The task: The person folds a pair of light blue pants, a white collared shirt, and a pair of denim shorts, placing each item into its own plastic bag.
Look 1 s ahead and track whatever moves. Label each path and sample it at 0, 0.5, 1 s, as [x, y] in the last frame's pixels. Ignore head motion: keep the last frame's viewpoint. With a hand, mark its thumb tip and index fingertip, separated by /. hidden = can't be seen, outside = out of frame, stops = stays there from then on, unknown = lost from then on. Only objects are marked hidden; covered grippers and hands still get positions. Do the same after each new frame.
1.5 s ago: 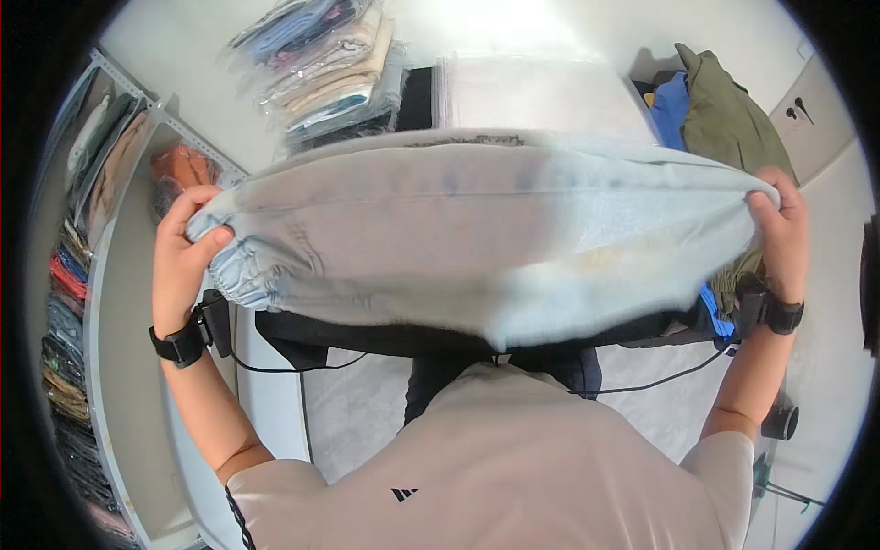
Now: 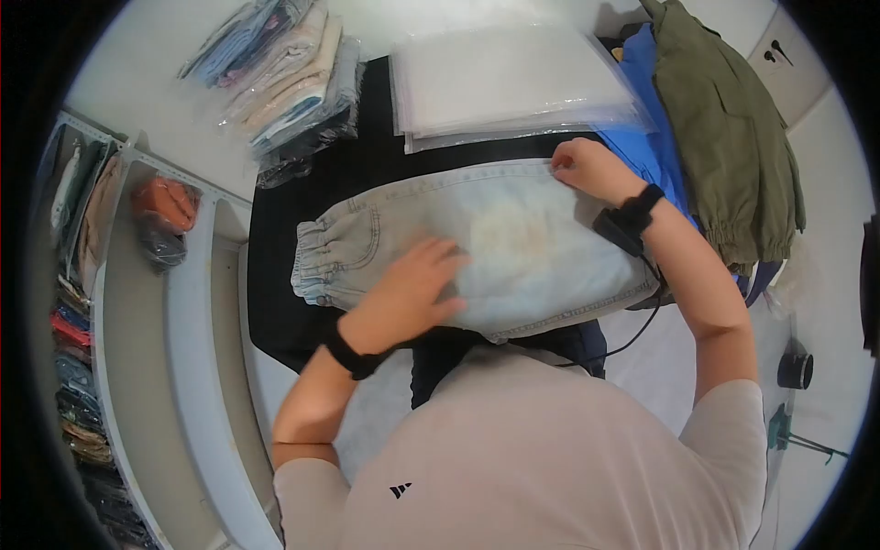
left hand: [453, 302]/[464, 257] [482, 313]/[480, 266] [447, 316]/[442, 280]
right hand: [560, 175]/[560, 163] [560, 168]/[558, 150] [619, 251]/[613, 212]

